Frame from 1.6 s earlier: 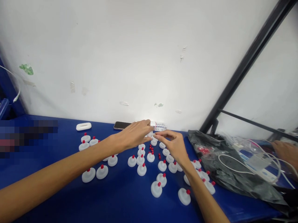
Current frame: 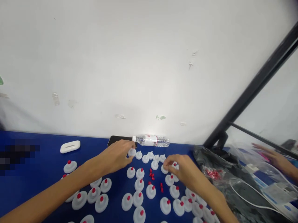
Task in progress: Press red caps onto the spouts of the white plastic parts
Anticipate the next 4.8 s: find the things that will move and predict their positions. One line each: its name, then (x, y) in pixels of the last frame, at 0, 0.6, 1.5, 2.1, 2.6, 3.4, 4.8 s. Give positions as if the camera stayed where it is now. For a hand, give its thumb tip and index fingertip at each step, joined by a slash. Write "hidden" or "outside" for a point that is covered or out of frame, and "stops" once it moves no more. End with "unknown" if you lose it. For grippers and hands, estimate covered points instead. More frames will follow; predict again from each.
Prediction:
white plastic spouted part: (132, 152) (132, 152) (139, 162) (142, 163) (142, 162) (168, 149) (179, 155)
small red cap: hidden hidden (151, 166) (151, 166) (151, 167) hidden (182, 154)
left hand: (131, 155)/(135, 152) (132, 155)/(135, 153) (136, 164)/(140, 163) (141, 169)/(146, 159) (141, 163)/(149, 158) (140, 156)/(145, 159) (138, 150)/(142, 149)
right hand: (166, 166)/(164, 169) (156, 175)/(154, 180) (151, 166)/(150, 165) (150, 166)/(149, 166) (150, 168)/(149, 167) (168, 155)/(164, 148) (164, 188)/(163, 192)

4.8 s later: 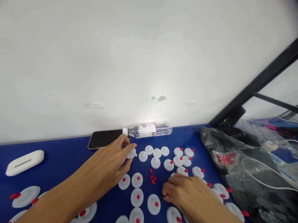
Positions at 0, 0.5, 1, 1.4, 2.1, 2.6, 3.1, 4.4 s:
white plastic spouted part: (132, 153) (146, 177) (150, 179) (131, 158) (123, 158) (123, 159) hidden hidden
white plastic spouted part: (156, 163) (156, 163) (156, 163) (156, 163) (156, 163) (156, 163) (160, 165) (169, 169)
small red cap: hidden (159, 176) (157, 185) (135, 164) hidden hidden hidden hidden
small red cap: hidden hidden hidden (166, 188) (166, 187) (165, 168) (164, 166) (170, 183)
left hand: (129, 155)/(135, 149) (144, 180)/(151, 176) (162, 188)/(165, 174) (138, 165)/(140, 153) (126, 156)/(131, 152) (132, 155)/(137, 154) (135, 158)/(142, 159) (138, 163)/(147, 157)
right hand: (169, 192)/(169, 200) (163, 179)/(161, 179) (163, 191)/(159, 186) (167, 166)/(159, 159) (167, 186)/(172, 191) (169, 169)/(163, 166) (166, 166)/(161, 168) (161, 186)/(167, 168)

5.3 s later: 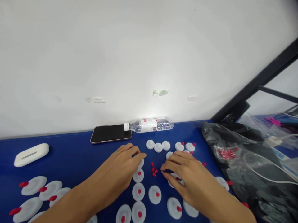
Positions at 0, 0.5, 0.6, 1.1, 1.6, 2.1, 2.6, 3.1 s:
white plastic spouted part: (141, 162) (141, 160) (142, 160) (144, 164) (148, 167) (147, 168) (140, 160) (137, 156)
small red cap: hidden (150, 178) (152, 180) (154, 162) (155, 172) (149, 169) (144, 167) (137, 156)
left hand: (134, 161)/(146, 161) (139, 160)/(140, 165) (140, 160)/(142, 162) (147, 163)/(153, 164) (154, 173)/(157, 156) (155, 175)/(158, 161) (149, 170)/(150, 158) (137, 157)/(144, 154)
right hand: (166, 172)/(162, 177) (157, 179)/(152, 178) (159, 181)/(152, 181) (163, 168)/(153, 163) (162, 174)/(156, 173) (158, 181)/(151, 173) (172, 152)/(162, 143) (174, 149)/(165, 146)

